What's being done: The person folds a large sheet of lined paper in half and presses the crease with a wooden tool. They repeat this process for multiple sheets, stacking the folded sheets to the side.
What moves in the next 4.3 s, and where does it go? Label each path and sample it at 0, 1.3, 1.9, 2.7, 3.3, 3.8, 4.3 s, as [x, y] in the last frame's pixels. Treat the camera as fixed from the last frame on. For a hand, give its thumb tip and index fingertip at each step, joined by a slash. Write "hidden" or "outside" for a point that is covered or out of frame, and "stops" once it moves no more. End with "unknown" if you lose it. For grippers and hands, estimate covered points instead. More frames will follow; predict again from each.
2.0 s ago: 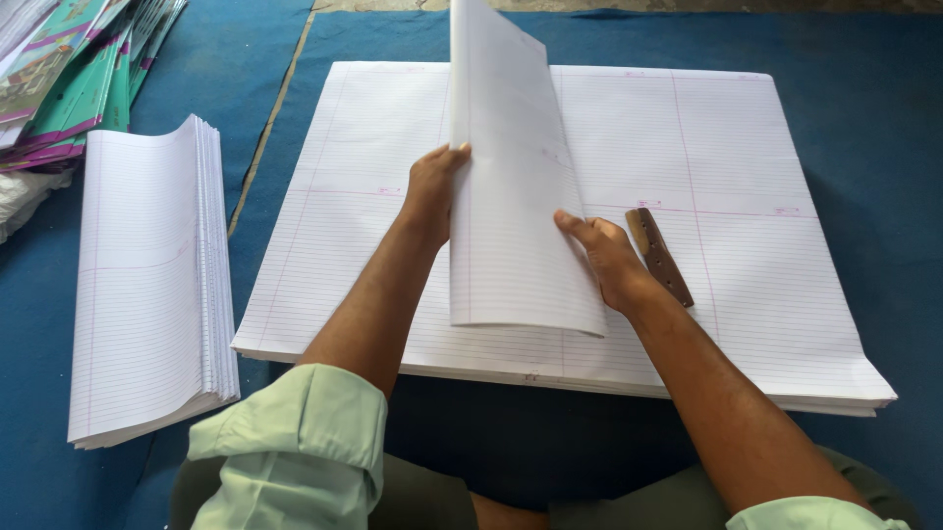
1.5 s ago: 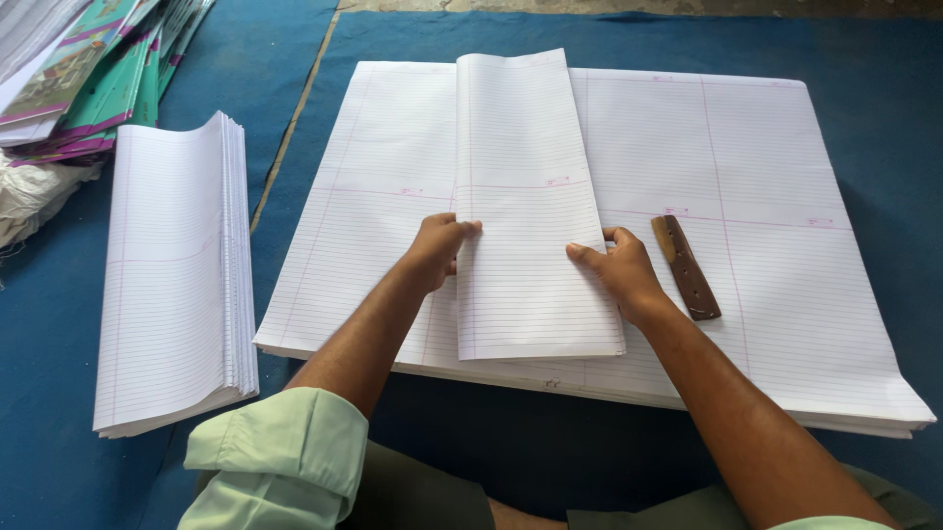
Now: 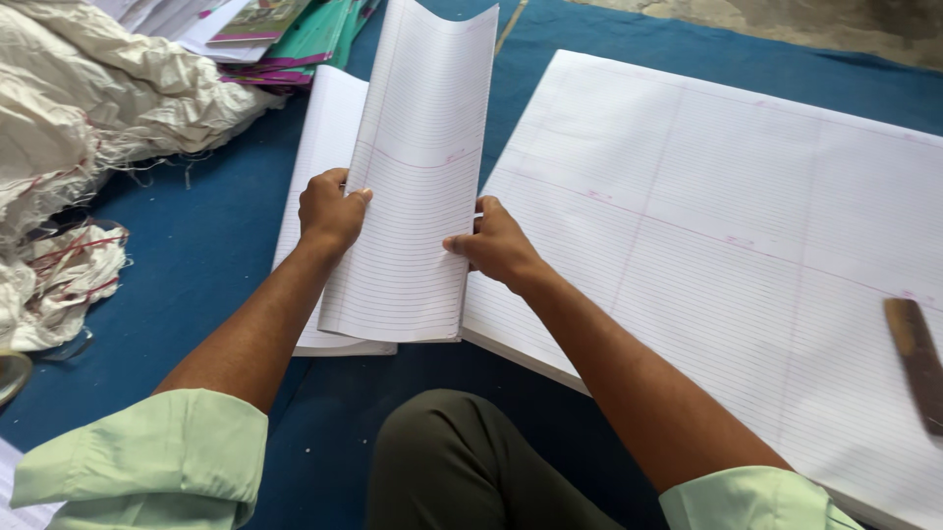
folded bundle of lined paper: [415, 177] [354, 218] [342, 216] [313, 199] stops
brown wooden creasing tool: [918, 364] [918, 364] [918, 364] [918, 364] [918, 364] [901, 366] outside
left hand: [370, 190]/[358, 181] [321, 240]/[299, 230] [304, 241]/[283, 220] [535, 267]/[537, 246] [641, 333]/[649, 309] [706, 383]/[717, 354] [782, 498]/[807, 446]
right hand: [445, 236]/[466, 210] [396, 290]/[418, 268] [372, 257]/[405, 247] [575, 230]/[587, 216] [743, 291]/[783, 278] [776, 348]/[805, 343] outside

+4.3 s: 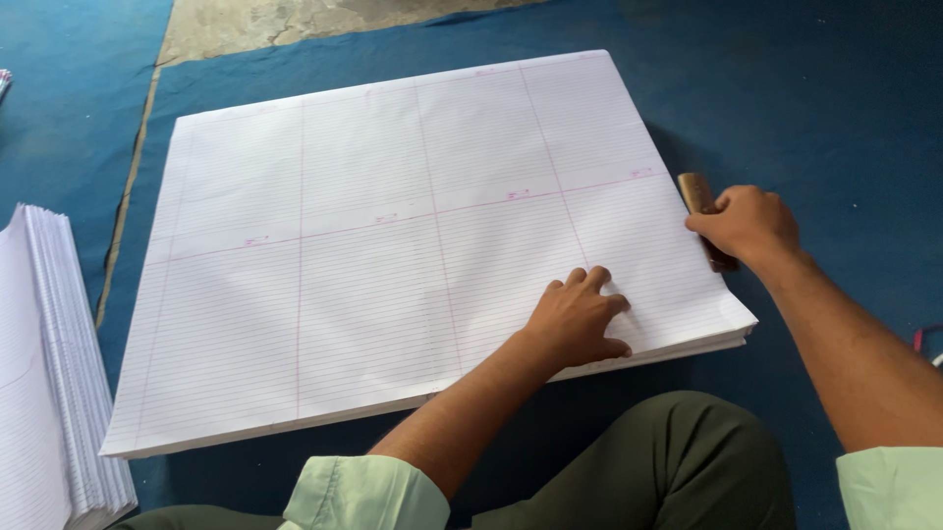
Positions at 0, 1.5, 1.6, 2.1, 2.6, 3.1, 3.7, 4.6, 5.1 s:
brown wooden creasing tool: [707, 222] [753, 268] stops
bunch of large lined paper sheets: [433, 224] [431, 222] [432, 220] [434, 219] [441, 218] [452, 218] [444, 222] [442, 222] [425, 229]
left hand: [626, 358]/[623, 308] [634, 361]/[645, 326] [637, 357]/[643, 325] [637, 343]/[635, 316] [634, 277]/[631, 267] [612, 234]/[610, 242] [568, 220]/[585, 228] [514, 194]/[555, 203] [563, 182]/[562, 194]
right hand: [684, 224]/[712, 219] [694, 298]/[699, 300] [697, 297]/[702, 297] [697, 286]/[703, 288] [709, 310]/[707, 330] [673, 280]/[692, 311] [659, 353]/[684, 369] [678, 381]/[716, 396] [673, 388]/[713, 400]

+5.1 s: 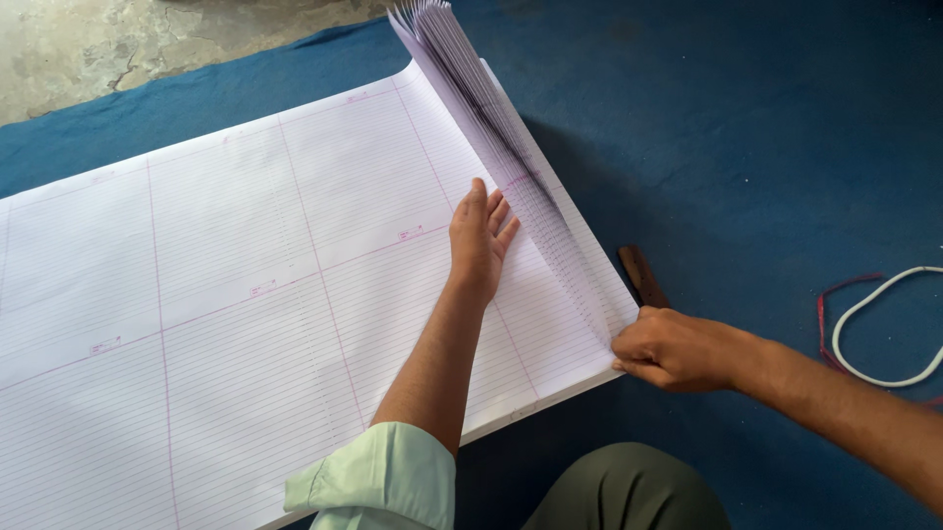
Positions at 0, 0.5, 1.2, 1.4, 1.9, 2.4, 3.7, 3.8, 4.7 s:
left hand: [476, 184]/[481, 193] [523, 193]/[490, 185] [524, 197]/[499, 185] [522, 200]/[506, 186] [519, 196]/[526, 190] [533, 197]/[523, 191] stops

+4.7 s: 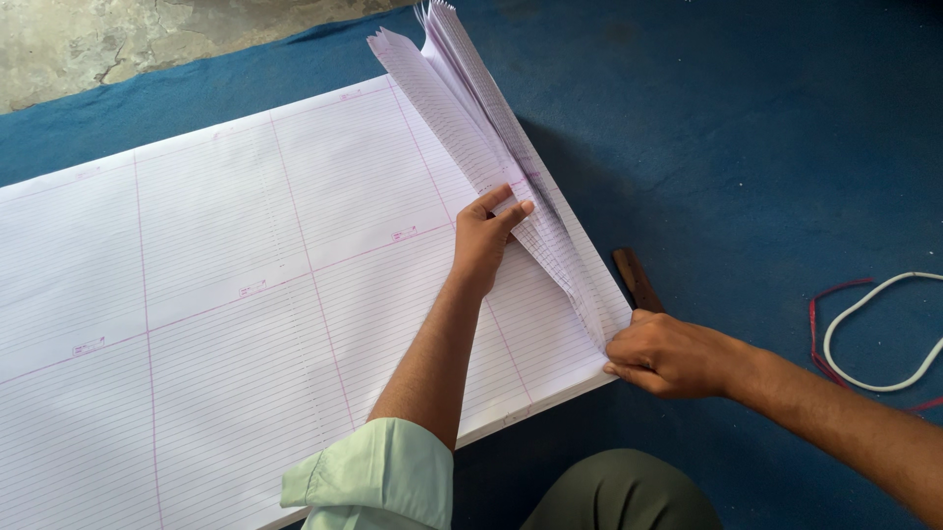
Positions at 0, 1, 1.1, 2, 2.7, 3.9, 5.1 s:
bunch of large lined paper sheets: [311, 274] [310, 273] [311, 273] [310, 273] [310, 275] [315, 267] [406, 224]
left hand: [528, 203]/[513, 189] [534, 197]/[524, 192] [534, 198]/[525, 195] [522, 197]/[526, 205] [532, 197]/[534, 201] [517, 169]/[527, 193] [337, 256]/[333, 262]
right hand: [607, 378]/[645, 384] [607, 376]/[644, 383] [607, 375]/[644, 382] [560, 213]/[558, 216] [569, 194]/[566, 221] [536, 180]/[549, 194] [428, 227]/[440, 183]

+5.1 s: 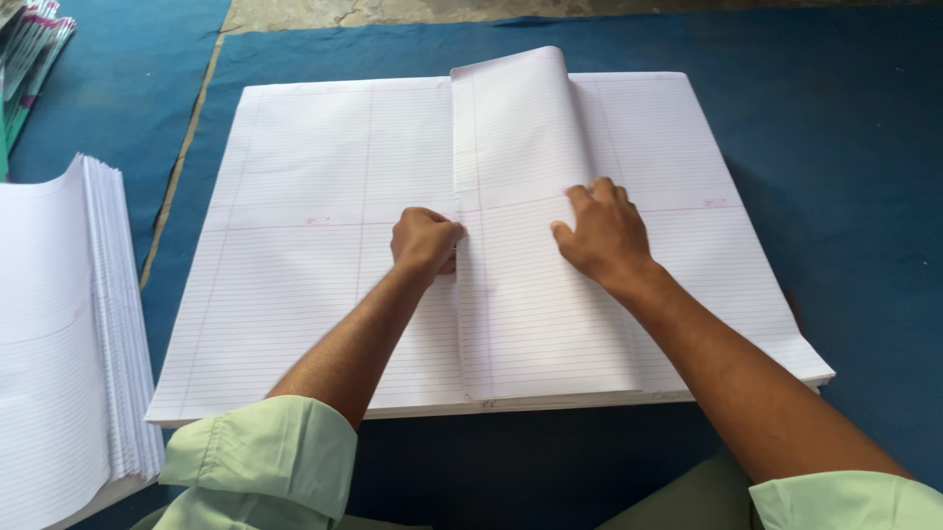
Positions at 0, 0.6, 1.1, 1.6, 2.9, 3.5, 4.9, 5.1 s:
bunch of large lined paper sheets: [530, 221] [477, 226] [442, 224] [422, 223] [404, 227] [402, 229] [373, 238] [367, 240]
left hand: [460, 231]/[453, 235] [376, 235]/[368, 239] [325, 234]/[315, 235] [281, 238]/[271, 240] [260, 239]/[257, 241] [256, 241]/[256, 241] [466, 250]/[458, 214] [460, 260]/[455, 217]
right hand: [553, 229]/[575, 192] [517, 234]/[548, 188] [506, 234]/[534, 185] [494, 234]/[521, 184] [503, 213]/[518, 172] [499, 224]/[514, 181] [461, 238]/[478, 198] [451, 240]/[471, 198]

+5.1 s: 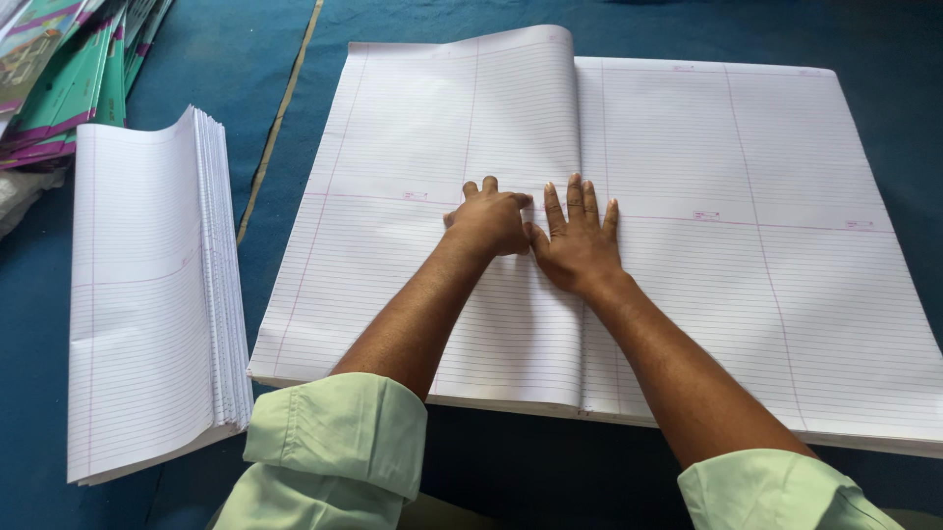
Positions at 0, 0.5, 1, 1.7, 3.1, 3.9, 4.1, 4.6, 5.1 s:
brown wooden creasing tool: hidden hidden hidden [870, 343] [673, 230] [559, 252] [562, 224] [566, 163] [576, 114]
bunch of large lined paper sheets: [439, 213] [430, 206] [414, 208] [401, 209] [408, 211] [416, 216] [420, 218] [424, 225] [426, 235]
left hand: [530, 244]/[529, 200] [507, 248]/[517, 195] [490, 248]/[497, 196] [472, 254]/[479, 201] [486, 253]/[496, 198] [503, 262]/[500, 194] [501, 264]/[501, 197] [498, 276]/[500, 207] [486, 279]/[497, 228]
right hand: [523, 223]/[547, 183] [573, 229]/[579, 197] [774, 241]/[776, 220] [860, 329]/[882, 353] [680, 240]/[672, 206] [569, 268]/[551, 230] [574, 239]/[554, 203] [572, 175]/[562, 143] [576, 125]/[577, 89]

